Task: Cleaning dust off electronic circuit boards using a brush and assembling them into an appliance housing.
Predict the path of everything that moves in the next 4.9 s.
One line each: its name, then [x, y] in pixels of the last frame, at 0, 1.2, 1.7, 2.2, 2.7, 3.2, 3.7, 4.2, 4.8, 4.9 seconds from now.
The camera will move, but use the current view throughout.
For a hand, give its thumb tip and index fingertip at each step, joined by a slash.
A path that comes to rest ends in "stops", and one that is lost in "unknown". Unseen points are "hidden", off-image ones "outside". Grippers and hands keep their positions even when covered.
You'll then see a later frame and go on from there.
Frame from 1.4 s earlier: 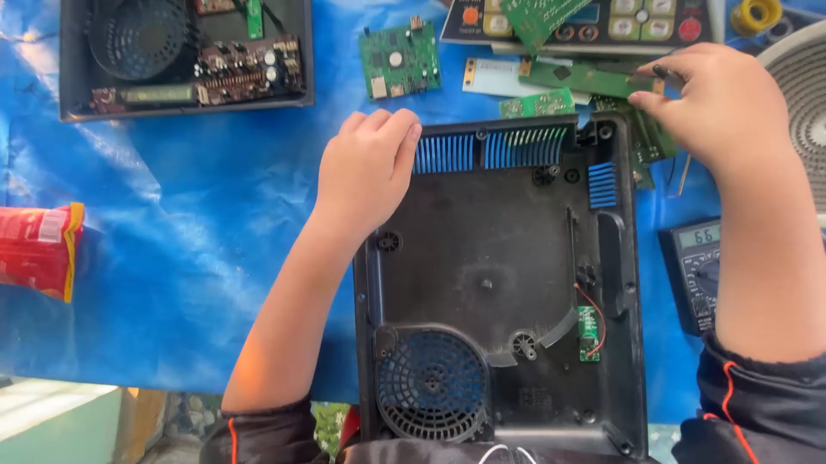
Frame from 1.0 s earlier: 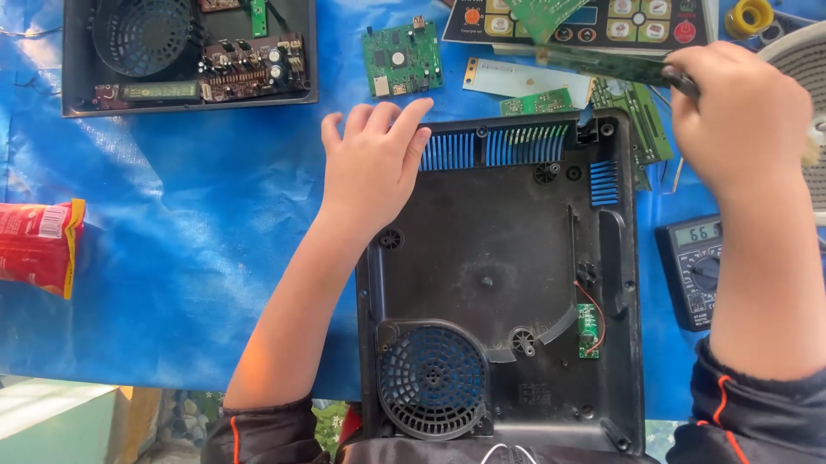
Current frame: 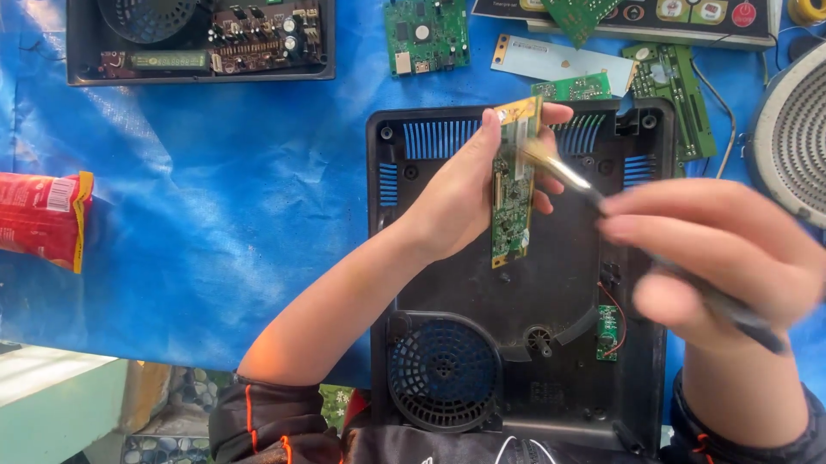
narrow green circuit board with gold ends: [514, 180] [468, 139] [486, 172] [456, 147] [456, 146] [511, 187] [505, 191] [464, 169] [481, 189] [496, 194]
black-handled paint brush: [632, 229] [569, 248] [553, 237] [678, 244] [583, 235] [647, 237] [615, 300] [565, 329] [615, 307] [632, 284]
left hand: [493, 114]/[564, 116] [425, 63]/[511, 42] [459, 81]/[532, 72] [376, 65]/[433, 34] [470, 141]/[424, 59] [494, 125]/[544, 91] [478, 121]/[566, 126] [415, 91]/[509, 88] [434, 133]/[541, 128] [449, 148]/[563, 139]
right hand: [650, 306]/[617, 227] [599, 328]/[589, 294] [566, 311]/[563, 296] [615, 243]/[605, 215] [545, 205]/[547, 208] [645, 283]/[631, 245] [634, 394]/[619, 349] [599, 445]/[612, 412] [706, 425]/[638, 382] [740, 396]/[679, 388]

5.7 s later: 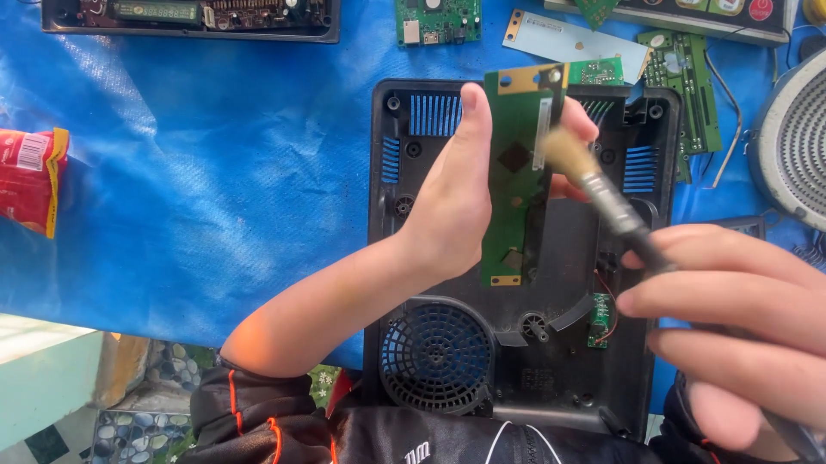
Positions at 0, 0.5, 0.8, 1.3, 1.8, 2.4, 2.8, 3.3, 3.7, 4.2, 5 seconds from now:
narrow green circuit board with gold ends: [520, 177] [510, 202] [484, 210] [513, 174] [479, 168] [482, 168] [481, 167] [476, 163] [475, 163] [479, 163] [478, 156]
black-handled paint brush: [658, 264] [649, 307] [544, 297] [588, 219] [544, 163] [551, 215] [550, 220] [546, 224] stops
left hand: [471, 89]/[589, 140] [480, 84]/[542, 184] [442, 101]/[503, 189] [397, 13]/[453, 6] [380, 113]/[384, 110] [462, 234]/[433, 179] [478, 243]/[431, 180] [465, 239]/[426, 177] [468, 242]/[427, 175] [464, 239]/[429, 174] [462, 226]/[430, 172]
right hand: [730, 425]/[650, 355] [569, 299]/[595, 283] [488, 320]/[492, 255] [536, 238]/[595, 199] [520, 193]/[560, 144] [560, 207]/[550, 188] [584, 210]/[548, 181] [581, 216]/[529, 178] [577, 215]/[533, 181] [568, 211]/[531, 196] [571, 210]/[533, 187]

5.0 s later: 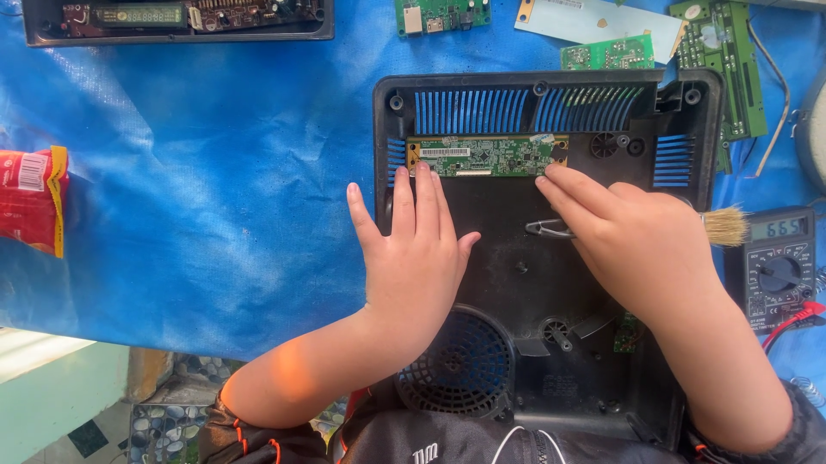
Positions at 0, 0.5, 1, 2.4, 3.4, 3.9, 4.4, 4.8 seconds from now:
narrow green circuit board with gold ends: [487, 156] [487, 157] [487, 156] [478, 133] stops
black-handled paint brush: [563, 228] [564, 229] [563, 229] [822, 171] [732, 147] outside outside outside
black plastic appliance housing: [539, 266] [539, 266] [539, 266] [539, 266] [496, 250] [507, 246] stops
brown button circuit board with green back: [723, 72] [723, 72] [723, 72] [723, 72] [736, 76] [800, 61] outside outside
left hand: [473, 230]/[436, 175] [484, 222]/[436, 166] [478, 226]/[436, 168] [455, 185]/[414, 159] [355, 138]/[359, 74] [371, 111]/[373, 49] stops
right hand: [591, 209]/[549, 185] [593, 206]/[550, 184] [595, 209]/[550, 183] [806, 134]/outside [726, 153]/[751, 116] [813, 145]/outside outside outside

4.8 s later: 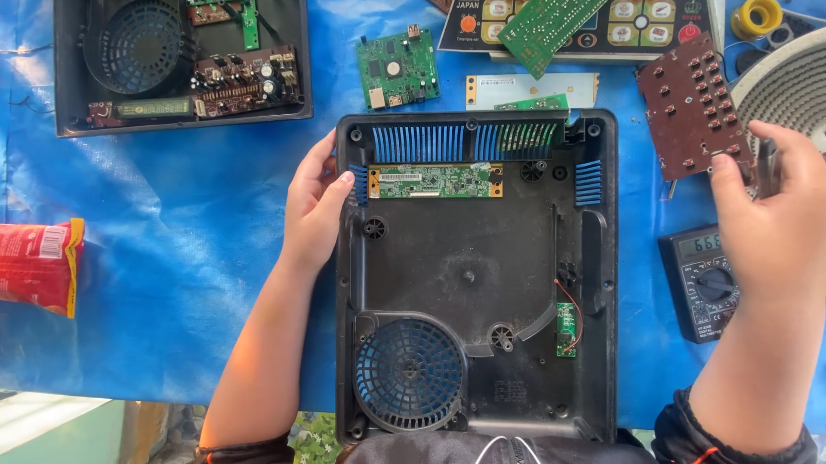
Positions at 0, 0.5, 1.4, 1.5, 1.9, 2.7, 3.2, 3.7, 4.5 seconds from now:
black-handled paint brush: [767, 168] [718, 175] [684, 192] [682, 193] [676, 188] [522, 107] [458, 77] [454, 76] [602, 321]
long green circuit board with white back: [532, 90] [532, 90] [532, 90] [532, 90] [532, 90] [492, 90] [479, 96] [480, 96] [468, 243]
black plastic appliance housing: [476, 276] [476, 274] [476, 272] [476, 273] [476, 275] [485, 287] stops
brown button circuit board with green back: [694, 113] [673, 121] [660, 141] [660, 143] [636, 153] stops
wide green circuit board with solder dots: [545, 28] [545, 28] [545, 28] [545, 28] [545, 28] [545, 28] [559, 0] [563, 1] [565, 41]
left hand: [347, 175]/[345, 130] [348, 174]/[346, 129] [349, 173]/[354, 132] [351, 173]/[352, 129] [356, 182]/[361, 126] [354, 184]/[357, 135] [349, 184]/[348, 135] [348, 186]/[350, 134] [393, 186]/[483, 162]
right hand: [721, 158]/[750, 125] [670, 186]/[719, 130] [656, 204]/[693, 176] [654, 207]/[689, 181] [654, 193]/[683, 178] [534, 116]/[508, 100] [481, 92]/[495, 85] [472, 106]/[477, 80] [509, 376]/[502, 375]

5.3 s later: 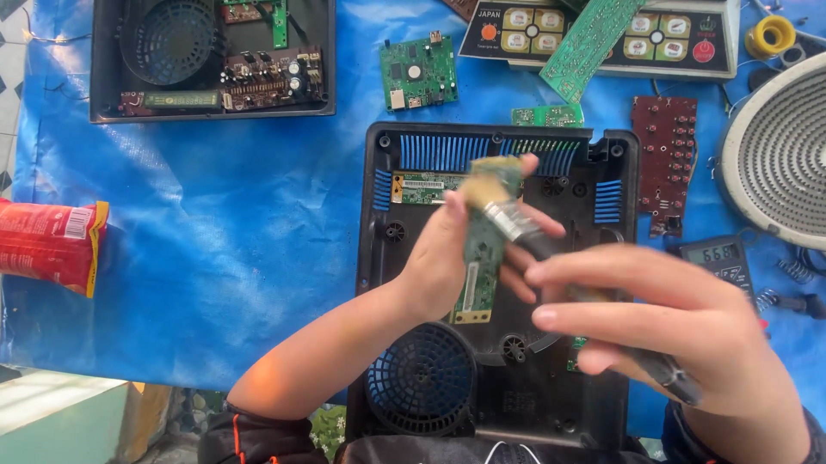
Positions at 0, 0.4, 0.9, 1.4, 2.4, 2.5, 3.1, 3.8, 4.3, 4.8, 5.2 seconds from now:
black-handled paint brush: [568, 273] [565, 284] [573, 356] [575, 297] [543, 333] [566, 302] [524, 362] [515, 392] [517, 349] [528, 321] [523, 306]
long green circuit board with white back: [484, 242] [468, 233] [482, 232] [475, 233] [479, 238] [486, 247] [470, 232] [459, 232] [467, 226] [447, 225] [444, 253]
left hand: [451, 198]/[531, 163] [424, 197]/[498, 145] [449, 197]/[522, 164] [442, 188]/[525, 170] [457, 190]/[538, 204] [466, 203]/[557, 217] [442, 175]/[522, 186] [423, 172]/[501, 174] [437, 169]/[507, 173] [420, 157]/[463, 203] [408, 156]/[494, 199]
right hand: [580, 356]/[542, 319] [586, 360]/[543, 339] [561, 406]/[535, 400] [564, 385]/[563, 346] [533, 405]/[528, 390] [547, 383]/[555, 374] [524, 439]/[522, 415] [524, 452]/[532, 444] [507, 413]/[511, 399] [535, 382]/[505, 368] [548, 378]/[501, 361]

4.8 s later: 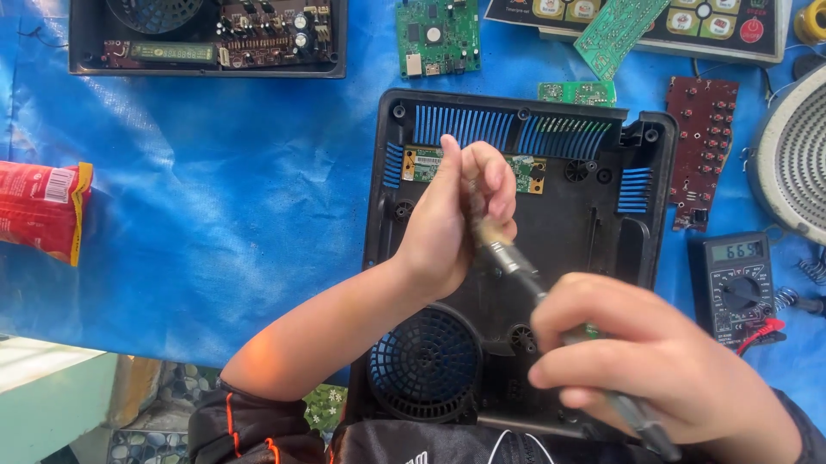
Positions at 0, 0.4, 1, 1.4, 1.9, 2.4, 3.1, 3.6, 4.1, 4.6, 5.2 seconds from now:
black-handled paint brush: [565, 329] [561, 312] [567, 353] [576, 280] [577, 303] [567, 319] [548, 283] [744, 223] [788, 192] [796, 195] [817, 201]
long green circuit board with white back: [472, 213] [468, 244] [448, 229] [464, 233] [453, 236] [446, 238] [482, 216] [573, 196] [603, 195] [609, 191] [601, 180]
left hand: [447, 134]/[491, 190] [432, 132]/[527, 188] [406, 126]/[481, 177] [425, 128]/[473, 192] [422, 129]/[492, 185] [414, 129]/[450, 206] [411, 128]/[459, 180] [503, 168]/[512, 169] [527, 197]/[532, 197] [517, 186]/[537, 193] [513, 178]/[513, 173]
right hand: [575, 400]/[533, 376] [591, 396]/[531, 370] [603, 429]/[551, 391] [637, 380]/[568, 340] [597, 376]/[545, 333] [575, 364]/[553, 351] [512, 274]/[543, 280] [628, 204]/[644, 220] [663, 183]/[676, 192] [669, 189]/[688, 207] [697, 174]/[706, 195]

